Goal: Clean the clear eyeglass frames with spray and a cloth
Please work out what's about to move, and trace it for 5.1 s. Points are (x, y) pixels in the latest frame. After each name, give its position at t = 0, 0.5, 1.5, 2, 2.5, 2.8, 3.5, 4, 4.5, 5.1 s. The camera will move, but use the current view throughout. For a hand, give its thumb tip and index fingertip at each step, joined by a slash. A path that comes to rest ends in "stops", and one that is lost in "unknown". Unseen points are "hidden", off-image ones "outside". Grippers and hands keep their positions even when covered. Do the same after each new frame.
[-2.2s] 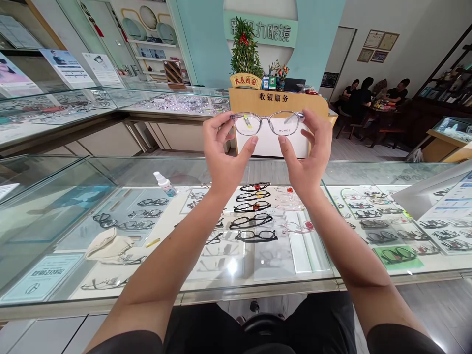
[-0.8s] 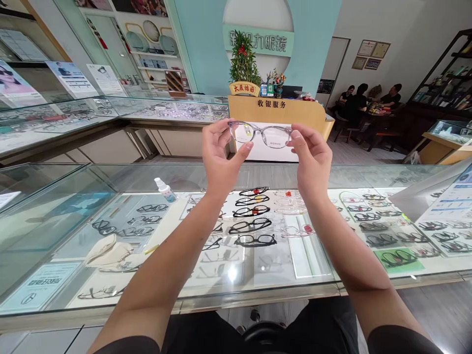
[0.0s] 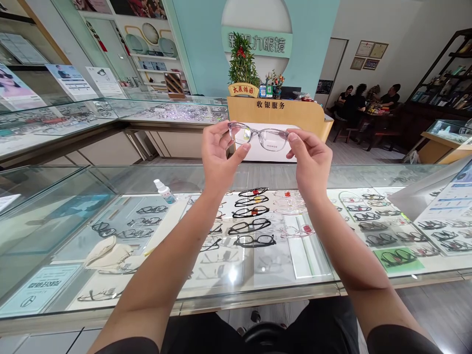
clear gray eyeglasses: (258, 136) (259, 139) (264, 151) (265, 157) (265, 143) (260, 139) (301, 215) (299, 216) (294, 220) (294, 220)
clear pink eyeglasses: (297, 232) (297, 232) (297, 232) (297, 232) (297, 232) (297, 232) (297, 232) (297, 232) (305, 233) (262, 149)
left hand: (249, 152)/(228, 127) (252, 153)/(234, 130) (268, 165)/(252, 129) (271, 168)/(256, 132) (269, 154)/(268, 155) (269, 154)/(265, 156) (299, 213)/(298, 214) (295, 218)/(295, 216) (302, 234)/(299, 235) (267, 154)/(264, 158)
right hand: (289, 133)/(283, 134) (288, 134)/(282, 134) (270, 155)/(269, 157) (268, 161)/(268, 164) (271, 151)/(268, 152) (267, 158)/(258, 158) (319, 151)/(370, 168) (319, 151)/(374, 166) (311, 156)/(367, 169) (273, 163)/(287, 172)

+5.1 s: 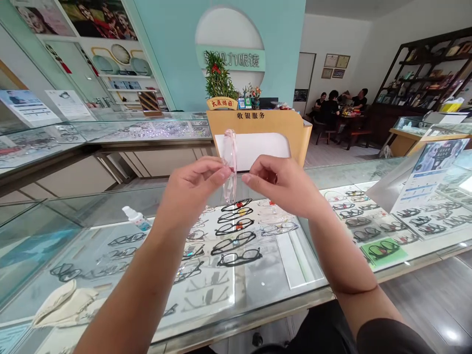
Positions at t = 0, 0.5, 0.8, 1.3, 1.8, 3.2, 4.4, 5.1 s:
clear pink eyeglasses: (230, 165) (230, 160) (233, 162) (232, 164) (225, 159) (197, 151) (252, 152) (258, 151)
left hand: (232, 170)/(232, 175) (224, 163)/(226, 166) (228, 164)/(231, 168) (229, 164)/(231, 169) (223, 163)/(222, 169) (205, 149)/(200, 158) (118, 208)/(71, 209) (156, 205)/(151, 208)
right hand: (240, 179)/(257, 185) (228, 177)/(233, 178) (228, 177)/(236, 180) (230, 178)/(244, 177) (267, 146)/(269, 143) (240, 179)/(247, 179) (248, 160)/(244, 168) (258, 159)/(255, 171)

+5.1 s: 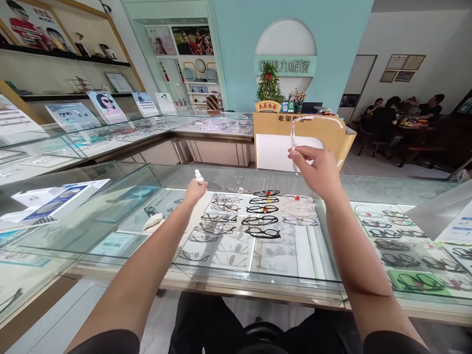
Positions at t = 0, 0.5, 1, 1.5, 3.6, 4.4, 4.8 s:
clear pink eyeglasses: (294, 146) (291, 143) (271, 154) (268, 155) (283, 149) stops
small spray bottle: (200, 181) (251, 143) (249, 152) (256, 154) (196, 179) stops
left hand: (211, 177)/(208, 180) (241, 116)/(255, 155) (241, 123)/(252, 164) (258, 136)/(259, 166) (203, 186)/(197, 182) (183, 207)/(172, 198) (172, 224)/(166, 221)
right hand: (293, 151)/(288, 161) (290, 145)/(284, 158) (270, 155)/(267, 166) (267, 154)/(261, 167) (286, 142)/(276, 148) stops

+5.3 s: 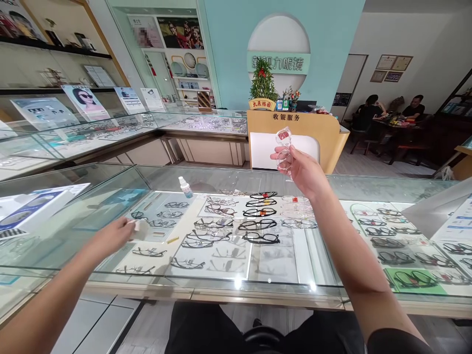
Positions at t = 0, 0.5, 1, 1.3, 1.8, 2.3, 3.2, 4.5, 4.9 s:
clear pink eyeglasses: (285, 151) (284, 152) (287, 149) (286, 152) (274, 158) (273, 161) (269, 164) stops
cream cleaning cloth: (139, 230) (179, 203) (239, 171) (257, 158) (255, 159) (251, 159) (255, 157) (260, 157) (261, 156)
left hand: (139, 224)/(132, 232) (185, 194)/(171, 206) (245, 163)/(233, 166) (257, 153)/(257, 153) (256, 148)/(260, 156) (262, 154)/(262, 157) (258, 151)/(255, 155) (261, 149)/(262, 164) (266, 155)/(264, 166)
right hand: (287, 143)/(276, 151) (289, 144)/(276, 151) (293, 142)/(279, 150) (290, 145)/(276, 154) (277, 155)/(266, 164) (274, 158)/(265, 168) (268, 163)/(261, 171) stops

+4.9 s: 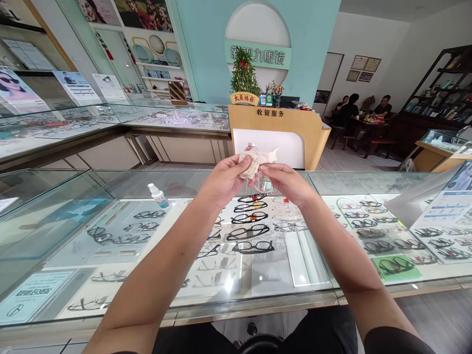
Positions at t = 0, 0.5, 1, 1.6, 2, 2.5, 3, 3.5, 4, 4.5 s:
clear pink eyeglasses: (258, 169) (258, 169) (256, 170) (259, 171) (253, 171) (258, 171) (261, 169) (253, 171) (270, 155) (261, 160)
cream cleaning cloth: (255, 161) (255, 161) (252, 163) (253, 162) (252, 163) (253, 163) (253, 160) (251, 161) (250, 178) (259, 183)
left hand: (258, 158)/(255, 169) (254, 152)/(253, 167) (262, 158)/(254, 167) (257, 165)/(257, 164) (250, 149)/(250, 169) (261, 166)/(255, 170) (253, 159)/(252, 165) (245, 145)/(250, 166) (244, 153)/(248, 167) (252, 159)/(263, 169)
right hand: (258, 167)/(251, 178) (258, 168)/(253, 176) (254, 170)/(250, 183) (259, 166)/(252, 178) (253, 172)/(248, 185) (256, 168)/(252, 183) (260, 164)/(253, 178) (251, 169)/(244, 181) (272, 155)/(261, 164) (263, 165)/(254, 172)

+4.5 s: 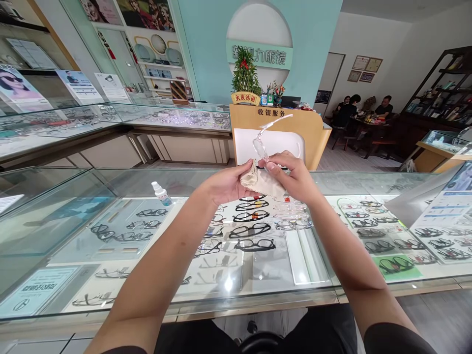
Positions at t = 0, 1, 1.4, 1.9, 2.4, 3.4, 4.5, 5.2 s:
clear pink eyeglasses: (264, 159) (251, 177) (234, 191) (236, 200) (238, 203) (264, 161) stops
cream cleaning cloth: (261, 182) (239, 188) (219, 213) (204, 216) (226, 206) (272, 185) (255, 186) (255, 189)
left hand: (254, 158)/(265, 168) (243, 163)/(243, 176) (239, 183)/(234, 193) (232, 197)/(220, 201) unknown
right hand: (266, 164)/(256, 170) (257, 181)/(252, 179) (250, 196)/(244, 196) (249, 203)/(249, 207) (253, 201)/(251, 205) (267, 163)/(264, 163) stops

